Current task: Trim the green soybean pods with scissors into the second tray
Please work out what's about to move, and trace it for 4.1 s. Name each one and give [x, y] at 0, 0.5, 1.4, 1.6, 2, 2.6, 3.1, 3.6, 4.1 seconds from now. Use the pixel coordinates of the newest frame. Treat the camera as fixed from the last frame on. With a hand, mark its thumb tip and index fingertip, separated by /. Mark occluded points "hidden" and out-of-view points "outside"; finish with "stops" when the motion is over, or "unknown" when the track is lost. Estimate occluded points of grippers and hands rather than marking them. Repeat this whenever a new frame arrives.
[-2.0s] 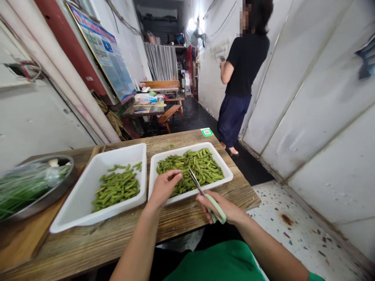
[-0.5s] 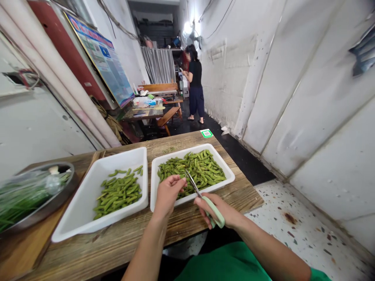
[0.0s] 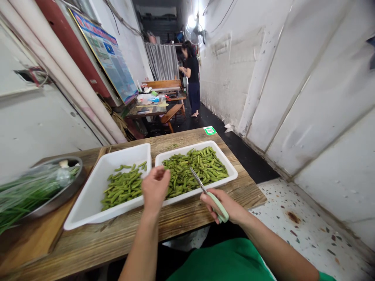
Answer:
left hand: [168, 172]/[164, 169] [184, 183]/[180, 189] [196, 178]/[195, 180] [196, 178]/[195, 182] [195, 180]/[194, 185] [149, 175]/[145, 170] [191, 184]/[194, 183] [191, 177]/[192, 174] [191, 177]/[193, 178]

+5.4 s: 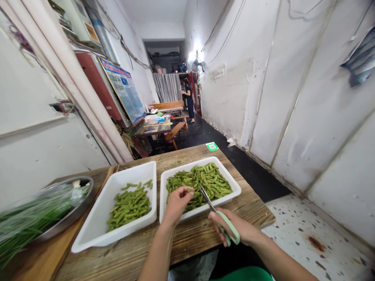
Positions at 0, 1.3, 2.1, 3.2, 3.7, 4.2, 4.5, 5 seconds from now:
green soybean pod: hidden hidden hidden [198, 194] [193, 189] [198, 193] [180, 189] hidden
left hand: [194, 192]/[194, 190] [199, 194]/[200, 197] [168, 192]/[166, 191] [203, 193]/[202, 197] [198, 187]/[194, 187] [201, 190]/[197, 191] [180, 189]/[178, 186] [172, 192]/[176, 194]

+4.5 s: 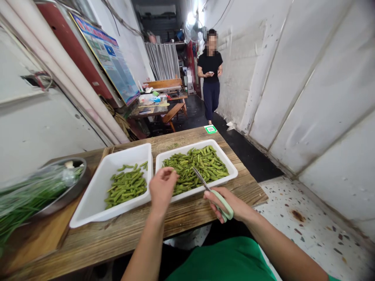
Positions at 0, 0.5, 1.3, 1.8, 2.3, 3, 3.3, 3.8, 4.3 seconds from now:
left hand: [173, 172]/[172, 169] [166, 175]/[171, 177] [194, 177]/[196, 181] [190, 173]/[189, 172] [191, 174]/[190, 174] [164, 175]/[164, 168] [192, 178]/[193, 180] [194, 174]/[196, 173] [196, 178]/[197, 181]

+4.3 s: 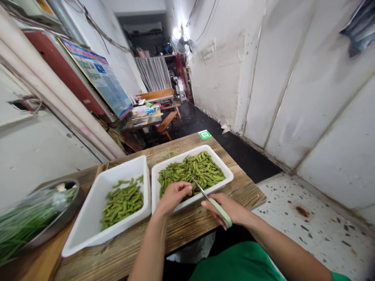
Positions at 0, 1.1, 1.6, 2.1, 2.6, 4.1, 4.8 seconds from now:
green soybean pod: [190, 186] [184, 181] [186, 184] hidden hidden hidden hidden
left hand: [193, 187]/[194, 189] [187, 180]/[183, 183] [189, 181]/[185, 185] [177, 182]/[176, 181] [193, 182]/[193, 182] [191, 182]/[189, 184] [162, 186]/[163, 184]
right hand: [202, 206]/[211, 210] [198, 203]/[206, 211] [199, 206]/[208, 211] [205, 200]/[208, 208] [205, 203]/[210, 210] [199, 201]/[205, 209] [207, 198]/[206, 205]

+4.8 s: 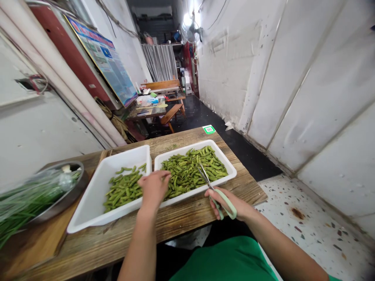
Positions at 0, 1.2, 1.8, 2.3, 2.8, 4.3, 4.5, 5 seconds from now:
green soybean pod: hidden [182, 184] [192, 178] [184, 171] [184, 174] [175, 175] hidden hidden
left hand: [164, 176]/[165, 174] [182, 186]/[183, 184] [194, 180]/[197, 177] [187, 173]/[186, 173] [187, 173]/[183, 172] [172, 175]/[172, 170] [145, 175]/[139, 168] [180, 180]/[176, 186]
right hand: [209, 191]/[207, 198] [208, 198]/[211, 204] [204, 198]/[207, 200] [204, 195]/[207, 201] [200, 193]/[205, 204] [205, 194]/[206, 203] [205, 195]/[205, 200] [204, 199]/[206, 204]

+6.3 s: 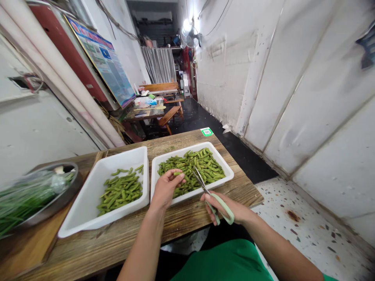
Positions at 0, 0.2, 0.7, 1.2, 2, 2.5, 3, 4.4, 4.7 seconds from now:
green soybean pod: [179, 173] [184, 178] [187, 182] hidden hidden hidden hidden hidden hidden
left hand: [185, 175]/[182, 172] [187, 176]/[180, 179] [191, 180]/[186, 183] [159, 182]/[159, 182] [185, 183]/[186, 184] [187, 183]/[187, 185] [188, 177]/[189, 176] [188, 180]/[188, 182] [192, 180]/[191, 188]

